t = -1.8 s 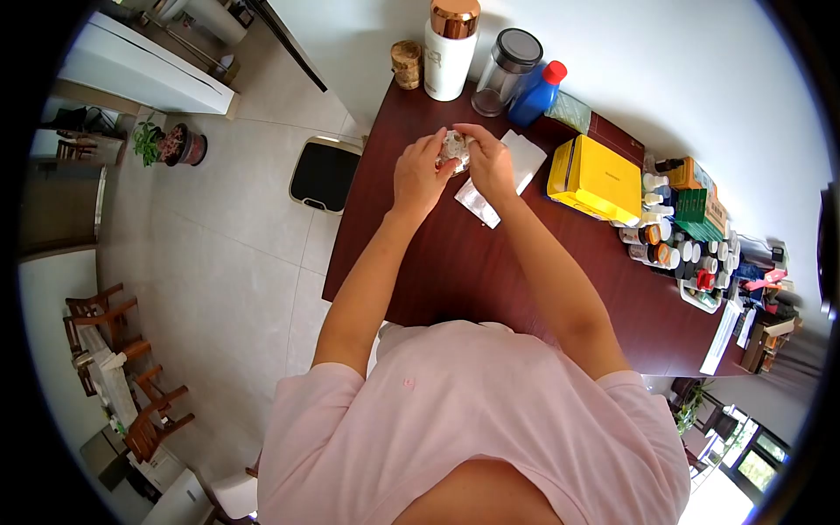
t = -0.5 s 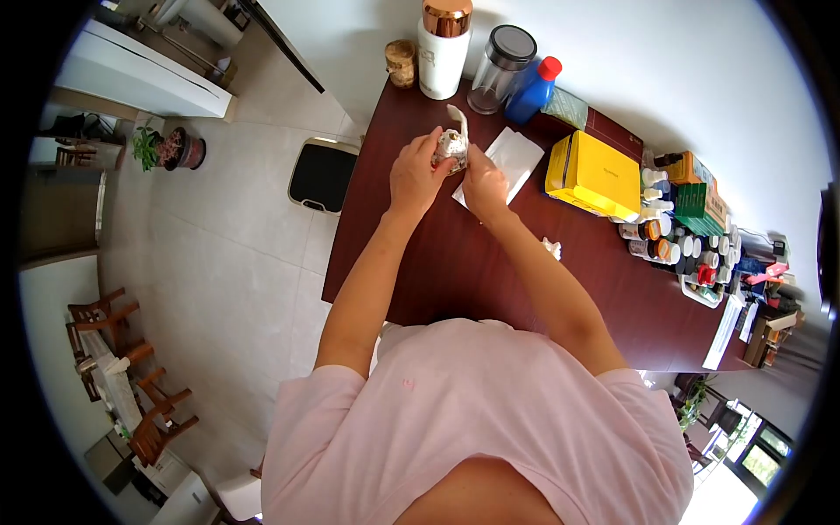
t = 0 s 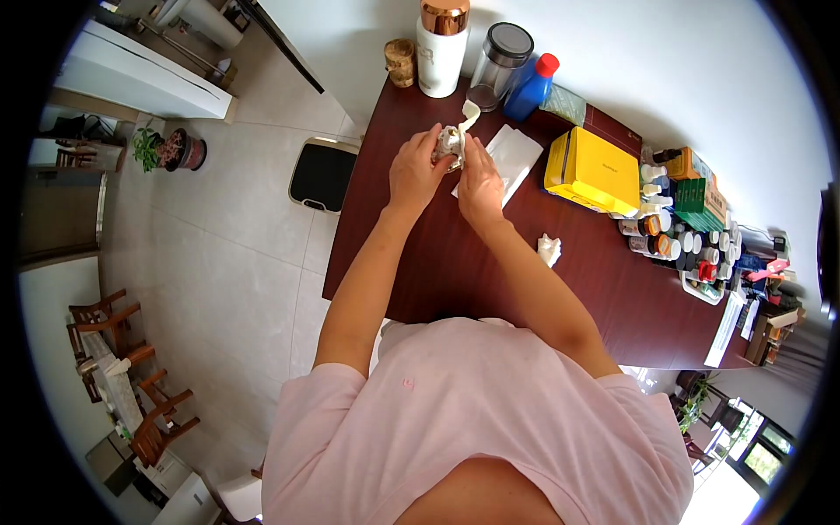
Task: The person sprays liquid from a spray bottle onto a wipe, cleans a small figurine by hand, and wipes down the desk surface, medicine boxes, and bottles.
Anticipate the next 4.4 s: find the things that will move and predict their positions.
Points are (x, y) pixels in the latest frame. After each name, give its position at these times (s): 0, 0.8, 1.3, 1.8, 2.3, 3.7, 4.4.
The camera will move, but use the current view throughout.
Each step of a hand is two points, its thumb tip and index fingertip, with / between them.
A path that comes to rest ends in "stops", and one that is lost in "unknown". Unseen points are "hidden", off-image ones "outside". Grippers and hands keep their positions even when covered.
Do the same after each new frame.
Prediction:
off-white cleaning wipe: (469, 117) (476, 144) (462, 153) (464, 154) (473, 148) (466, 161) (453, 176)
right hand: (468, 164)/(468, 137) (465, 177)/(462, 164) (460, 155)/(462, 149) (460, 153)/(464, 150) (464, 165)/(462, 151) (473, 158)/(465, 145) (476, 162)/(458, 152)

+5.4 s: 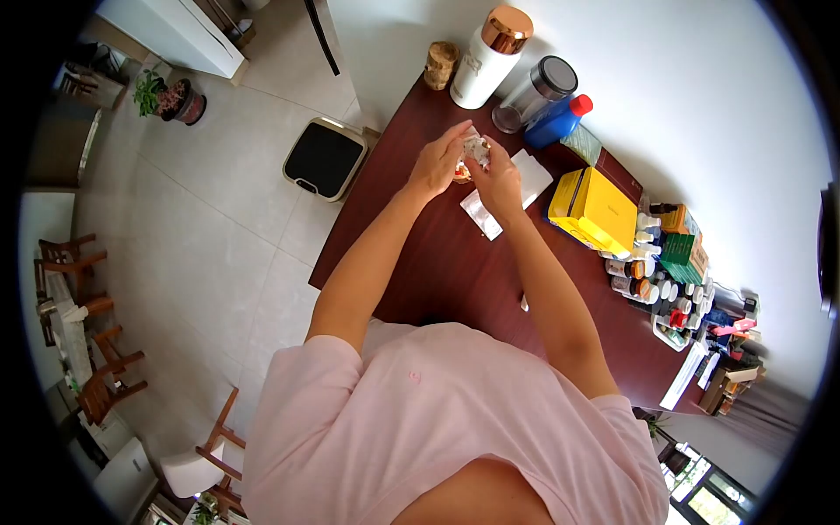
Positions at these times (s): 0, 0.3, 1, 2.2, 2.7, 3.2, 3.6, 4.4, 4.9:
off-white cleaning wipe: (471, 135) (467, 130) (472, 131) (439, 143) (436, 139) (434, 146) (427, 148) (427, 149) (427, 142)
left hand: (461, 139)/(468, 127) (460, 148)/(460, 121) (462, 139)/(473, 132) (445, 173)/(444, 146) (443, 163)/(438, 135) (449, 172)/(443, 146) (439, 168)/(433, 141) (451, 171)/(444, 146) (462, 173)/(449, 138)

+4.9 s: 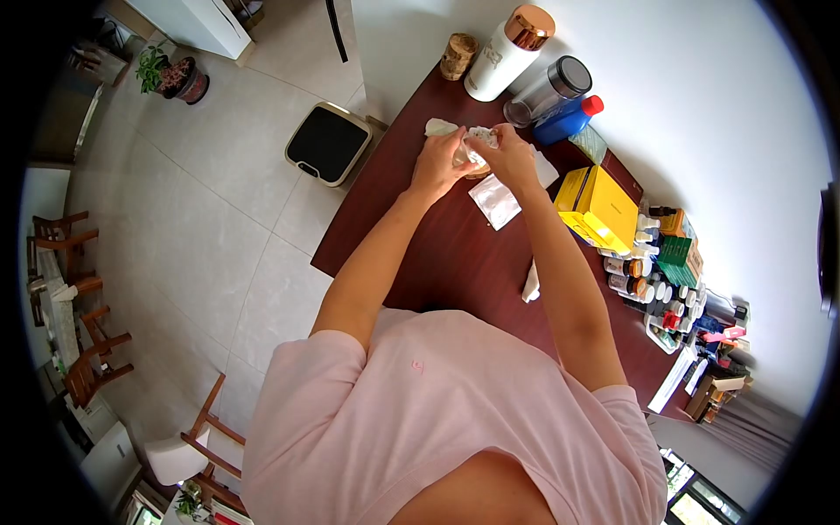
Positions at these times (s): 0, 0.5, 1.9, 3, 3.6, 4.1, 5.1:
small white figurine: (479, 146) (479, 147) (477, 146) (486, 157) (480, 158) (482, 156) (491, 159)
off-white cleaning wipe: (441, 129) (440, 138) (440, 152) (442, 163) (455, 135) (459, 143) (483, 128)
left hand: (473, 162)/(463, 127) (472, 168)/(460, 135) (470, 180)/(459, 148) (450, 179)/(455, 159) (455, 147)/(463, 134) (469, 167)/(469, 143) (492, 157)/(495, 138)
right hand: (470, 142)/(491, 131) (466, 149)/(490, 137) (463, 152)/(494, 141) (475, 163)/(504, 149) (472, 169)/(493, 145) (469, 171)/(493, 146) (471, 170)/(491, 153)

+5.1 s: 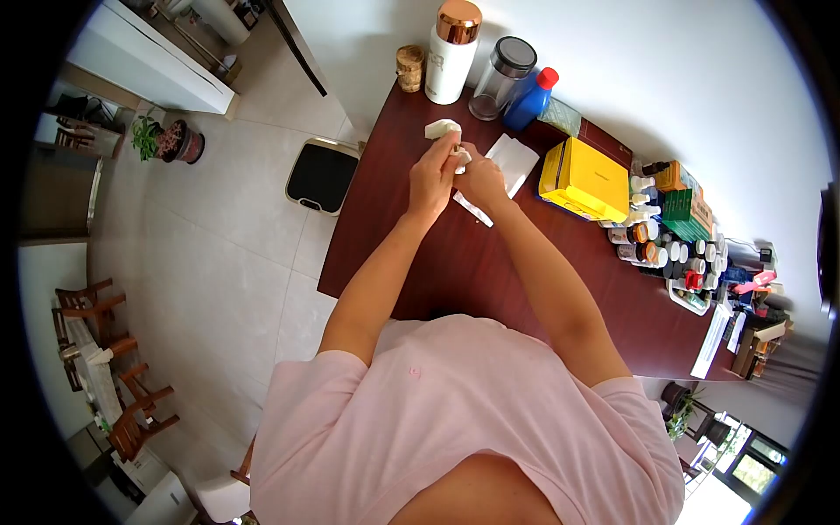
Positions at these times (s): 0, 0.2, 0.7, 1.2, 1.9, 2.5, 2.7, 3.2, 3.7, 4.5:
off-white cleaning wipe: (442, 130) (428, 141) (455, 186) (455, 145) (465, 147) (469, 156) (460, 157) (460, 144) (468, 174) (472, 155)
left hand: (458, 156)/(456, 137) (439, 165)/(441, 144) (448, 180)/(455, 163) (454, 167)/(445, 138) stops
right hand: (443, 172)/(461, 152) (442, 174)/(463, 147) (463, 185)/(458, 171) (466, 148)/(459, 138) (474, 148)/(469, 144) (469, 163)/(473, 158) (469, 165)/(471, 156) (471, 146)/(464, 140) (469, 168)/(469, 168) (467, 165)/(468, 165)

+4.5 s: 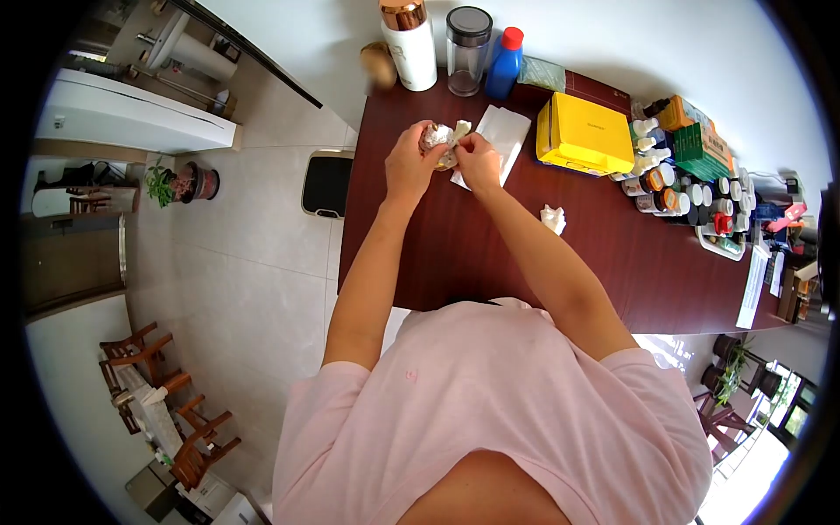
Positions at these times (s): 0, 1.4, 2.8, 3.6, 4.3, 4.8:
off-white cleaning wipe: (459, 134) (456, 155) (446, 173) (413, 162) (420, 157) (428, 167)
left hand: (443, 145)/(428, 124) (444, 146)/(428, 124) (444, 147)/(428, 124) (409, 165)/(404, 156) (420, 159)/(415, 159) (419, 162)/(417, 162)
right hand: (456, 145)/(459, 144) (455, 155)/(457, 153) (450, 164)/(456, 161) (433, 139)/(441, 116) (428, 145)/(432, 126) (426, 144)/(429, 125)

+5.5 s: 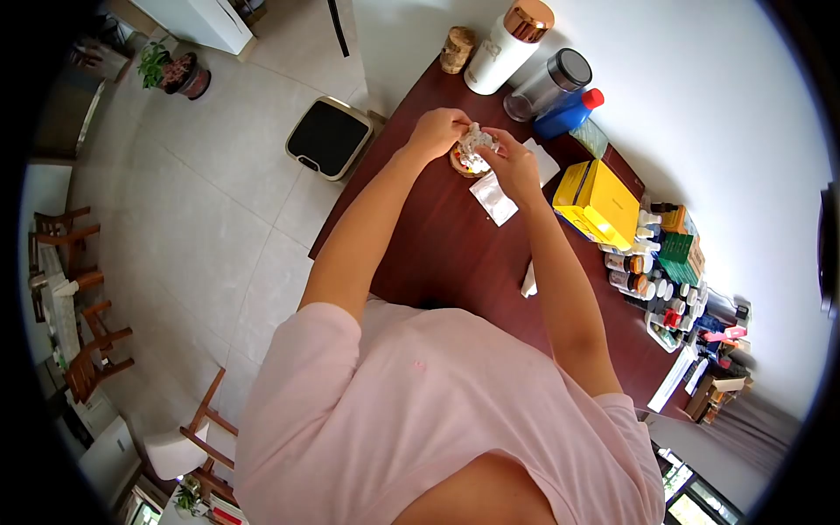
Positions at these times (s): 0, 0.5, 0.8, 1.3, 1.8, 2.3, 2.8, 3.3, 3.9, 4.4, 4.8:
off-white cleaning wipe: (469, 133) (452, 152) (451, 167) (492, 181) (504, 177) (512, 152) (507, 154) (502, 155) (495, 147) (522, 159) (500, 138)
left hand: (466, 126)/(463, 125) (449, 150)/(445, 149) (449, 162)/(449, 162) (479, 173)/(485, 168) (493, 185)/(495, 165) (485, 157)/(487, 130) stops
right hand: (477, 149)/(486, 133) (478, 149)/(487, 130) (494, 157)/(503, 140) (502, 183)/(494, 172) (511, 179)/(508, 167) (518, 152)/(517, 145) (487, 134)/(480, 132) (509, 157)/(505, 155) (504, 148)/(502, 145) (530, 160)/(524, 151) (505, 140)/(497, 128)

